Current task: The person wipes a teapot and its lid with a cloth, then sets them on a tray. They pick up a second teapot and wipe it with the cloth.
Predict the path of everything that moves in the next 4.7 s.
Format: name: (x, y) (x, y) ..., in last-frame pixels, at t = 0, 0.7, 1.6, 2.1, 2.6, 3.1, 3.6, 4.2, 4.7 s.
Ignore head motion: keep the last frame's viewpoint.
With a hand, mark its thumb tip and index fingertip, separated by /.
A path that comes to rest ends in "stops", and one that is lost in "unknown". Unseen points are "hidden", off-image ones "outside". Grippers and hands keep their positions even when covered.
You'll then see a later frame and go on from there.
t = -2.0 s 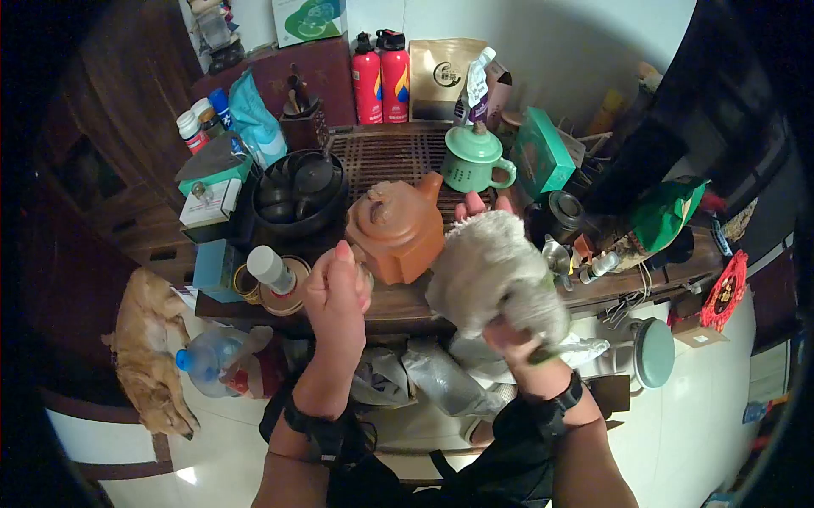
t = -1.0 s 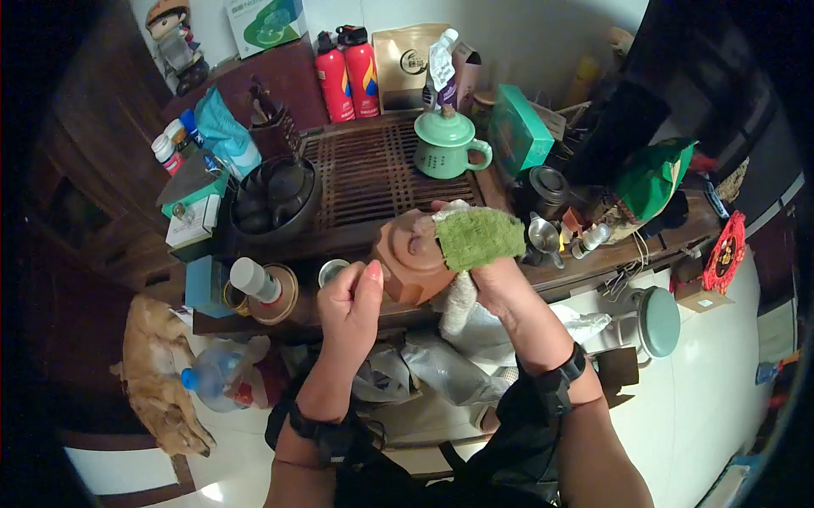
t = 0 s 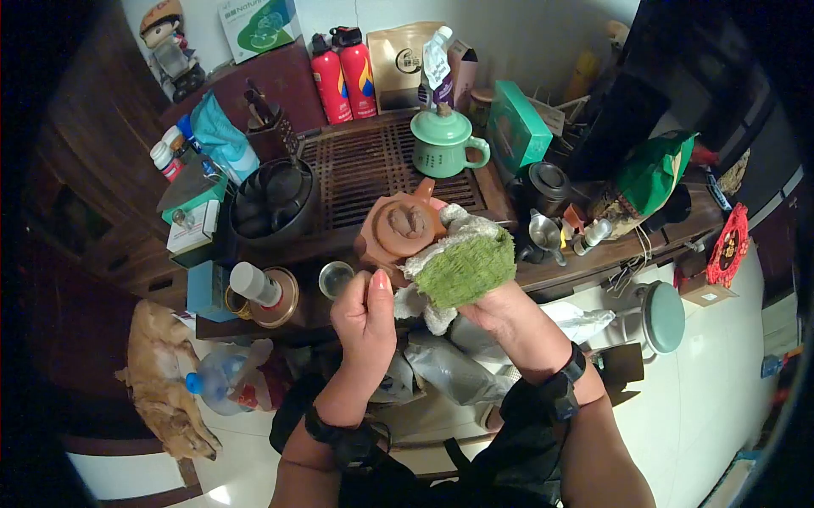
brown clay teapot: (401, 237) (388, 239) (389, 230) (424, 247) (372, 263) (368, 260) (391, 268) (362, 260) (397, 269)
brown clay teapot lid: (404, 222) (378, 215) (387, 211) (435, 216) (369, 240) (371, 233) (401, 253) (357, 237) (402, 245)
green and white cloth: (460, 263) (443, 283) (455, 266) (496, 246) (479, 245) (472, 258) (478, 253) (476, 261) (491, 253)
left hand: (374, 273)/(383, 298) (346, 260)/(362, 289) (372, 286)/(395, 309) (427, 314)/(353, 220) (417, 309)/(314, 221) (410, 290)/(306, 238) (433, 292)/(331, 249) (410, 289)/(296, 245) (447, 305)/(327, 255)
right hand: (446, 232)/(431, 204) (394, 281)/(422, 208) (411, 261)/(421, 194) (467, 231)/(444, 206) (440, 245)/(430, 192) (429, 286)/(433, 221) (442, 266)/(434, 234) (439, 300)/(431, 230) (442, 275)/(455, 224)

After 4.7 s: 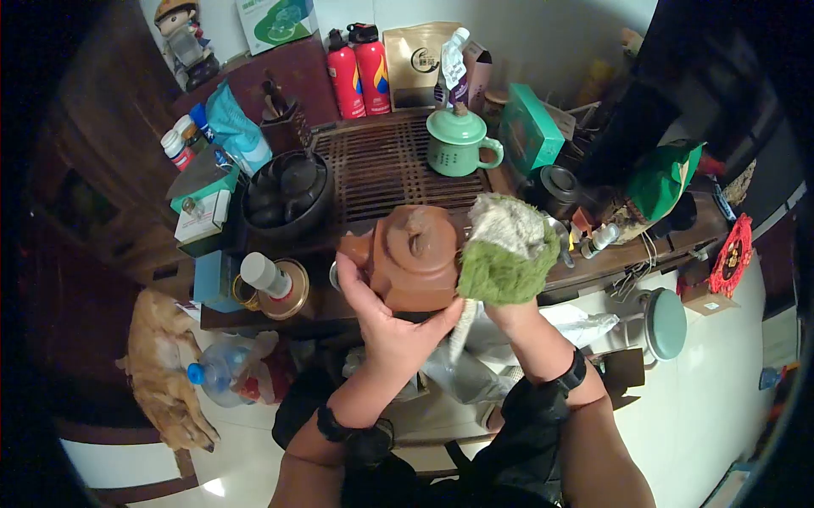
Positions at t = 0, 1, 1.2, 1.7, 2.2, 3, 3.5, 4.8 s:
brown clay teapot: (415, 263) (376, 248) (395, 253) (416, 260) (403, 255) (399, 260) (386, 258) (370, 239)
brown clay teapot lid: (421, 240) (358, 223) (387, 227) (418, 239) (406, 234) (397, 238) (387, 232) (361, 209)
green and white cloth: (506, 251) (481, 255) (479, 261) (491, 242) (478, 260) (470, 253) (457, 260) (462, 279)
left hand: (462, 301)/(347, 246) (408, 289)/(336, 216) (434, 306)/(353, 219) (464, 321)/(364, 231) (455, 299)/(357, 231) (441, 325)/(373, 217) (438, 303)/(362, 218) (410, 288)/(324, 206)
right hand: (458, 271)/(472, 222) (482, 234)/(464, 212) (441, 253)/(446, 205) (468, 229)/(449, 208) (426, 274)/(433, 222) (426, 279)/(439, 189) (406, 288)/(411, 212) (408, 301)/(416, 224)

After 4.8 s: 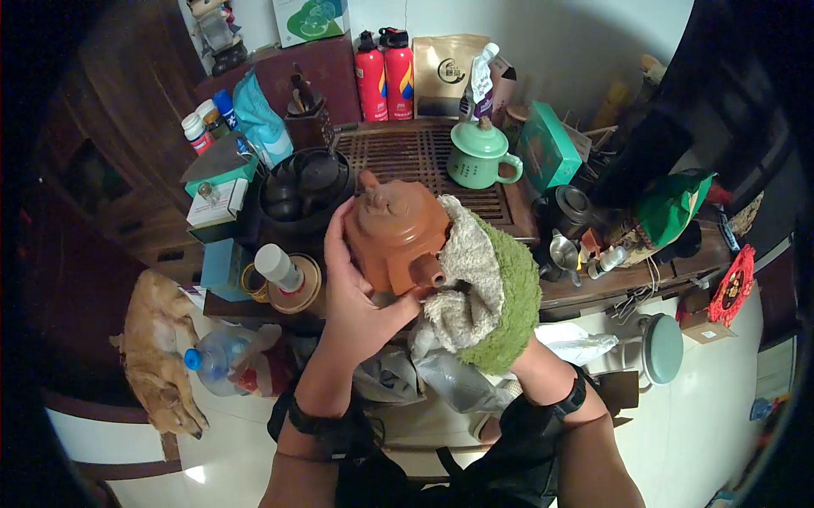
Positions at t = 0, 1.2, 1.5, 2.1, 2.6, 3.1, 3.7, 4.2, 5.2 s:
brown clay teapot: (397, 241) (399, 245) (382, 237) (409, 249) (391, 243) (444, 278) (435, 264) (444, 263) (416, 226)
brown clay teapot lid: (390, 211) (387, 221) (368, 212) (404, 219) (379, 214) (447, 258) (451, 239) (464, 247) (546, 207)
green and white cloth: (485, 287) (503, 268) (507, 263) (497, 276) (469, 273) (497, 245) (511, 247) (516, 264) (580, 225)
left hand: (432, 293)/(354, 204) (439, 278)/(356, 219) (423, 272)/(339, 212) (445, 295)/(377, 219) (432, 287)/(356, 214) (454, 333)/(418, 232) (454, 297)/(415, 219) (454, 299)/(431, 221) (434, 262)/(380, 199)
right hand: (428, 304)/(447, 231) (521, 244)/(504, 222) (483, 275)/(491, 221) (455, 280)/(468, 233) (440, 326)/(442, 259) (520, 232)/(448, 234) (473, 260)/(488, 204) (482, 262)/(486, 221) (573, 203)/(566, 181)

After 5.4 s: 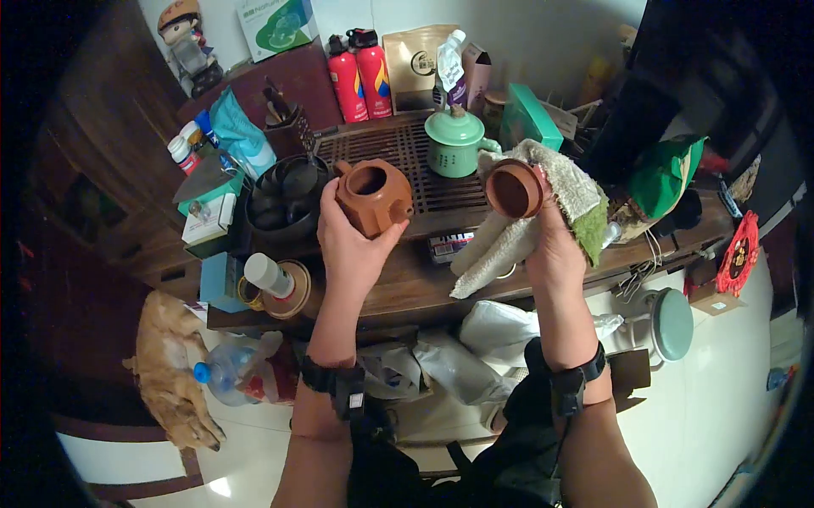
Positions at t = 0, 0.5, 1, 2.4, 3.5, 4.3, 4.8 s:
brown clay teapot: (374, 198) (395, 194) stops
brown clay teapot lid: (514, 189) (509, 198) (483, 210) (418, 247) hidden (417, 256) (421, 253)
green and white cloth: (556, 203) (552, 206) (530, 212) (495, 218) (498, 254) (482, 255) (475, 267)
left hand: (399, 225)/(341, 181) (415, 218)/(362, 178) (416, 209)/(362, 170) (391, 246)/(417, 242) (452, 308)/(433, 248) (419, 281)/(405, 241) (412, 273)/(398, 239)
right hand: (540, 179)/(535, 158) (531, 184)/(527, 166) (502, 195)/(502, 177) (532, 261)/(517, 226) (479, 257)/(489, 220) (448, 272)/(451, 233) (428, 266)/(434, 228)

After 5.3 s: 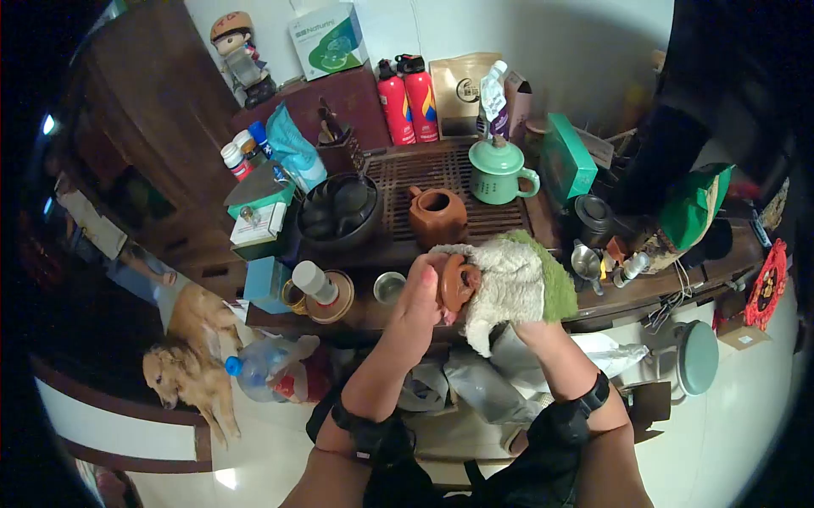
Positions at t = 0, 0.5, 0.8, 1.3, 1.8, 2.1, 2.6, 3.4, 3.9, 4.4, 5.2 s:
brown clay teapot lid: (457, 282) (456, 280) (463, 287) (464, 292) (478, 283) (478, 281) (476, 277) (456, 281) (463, 285) (452, 280) (458, 273)
green and white cloth: (516, 282) (494, 281) (496, 281) (499, 280) (498, 275) (500, 274) (500, 271) (501, 275) (507, 278) (499, 282) (496, 283)
left hand: (423, 263)/(454, 258) (427, 260)/(462, 256) (435, 270)/(459, 256) (431, 271)/(458, 261) (459, 282)/(461, 274) (463, 283)/(462, 273) (476, 295)/(456, 262) (425, 259)/(473, 278) (440, 261)/(477, 290) (430, 260)/(460, 262) (440, 271)/(440, 263)
right hand: (484, 285)/(484, 256) (474, 276)/(460, 251) (486, 284)/(469, 250) (494, 276)/(471, 251) (502, 267)/(468, 259) (502, 266)/(470, 255) (500, 261)/(475, 242) (494, 262)/(476, 243) (493, 261)/(477, 245) (477, 303)/(476, 260) (463, 296)/(473, 256)

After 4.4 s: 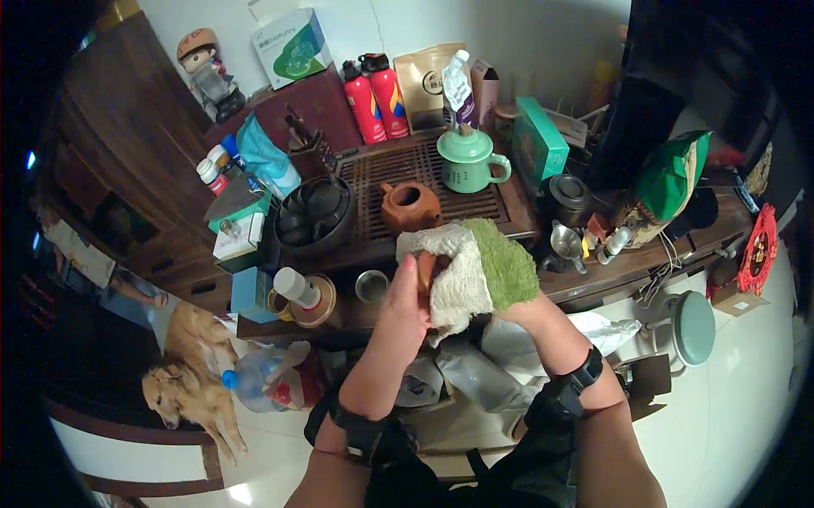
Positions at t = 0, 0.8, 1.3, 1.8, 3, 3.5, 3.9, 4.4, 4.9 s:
green and white cloth: (473, 269) (467, 270) (477, 266) (465, 255) (466, 265) (480, 255) (471, 270) stops
left hand: (401, 254)/(434, 253) (410, 264)/(410, 256) (427, 271)/(413, 252) (446, 297)/(420, 254) (429, 274)/(422, 255) (380, 252)/(442, 263) (397, 259)/(433, 262) (388, 256)/(422, 265) (405, 270)/(413, 261)
right hand: (452, 293)/(448, 249) (436, 286)/(442, 245) (452, 281)/(452, 245) (460, 267)/(465, 233) (472, 253)/(450, 226) (488, 231)/(470, 212) (466, 262)/(455, 230) stops

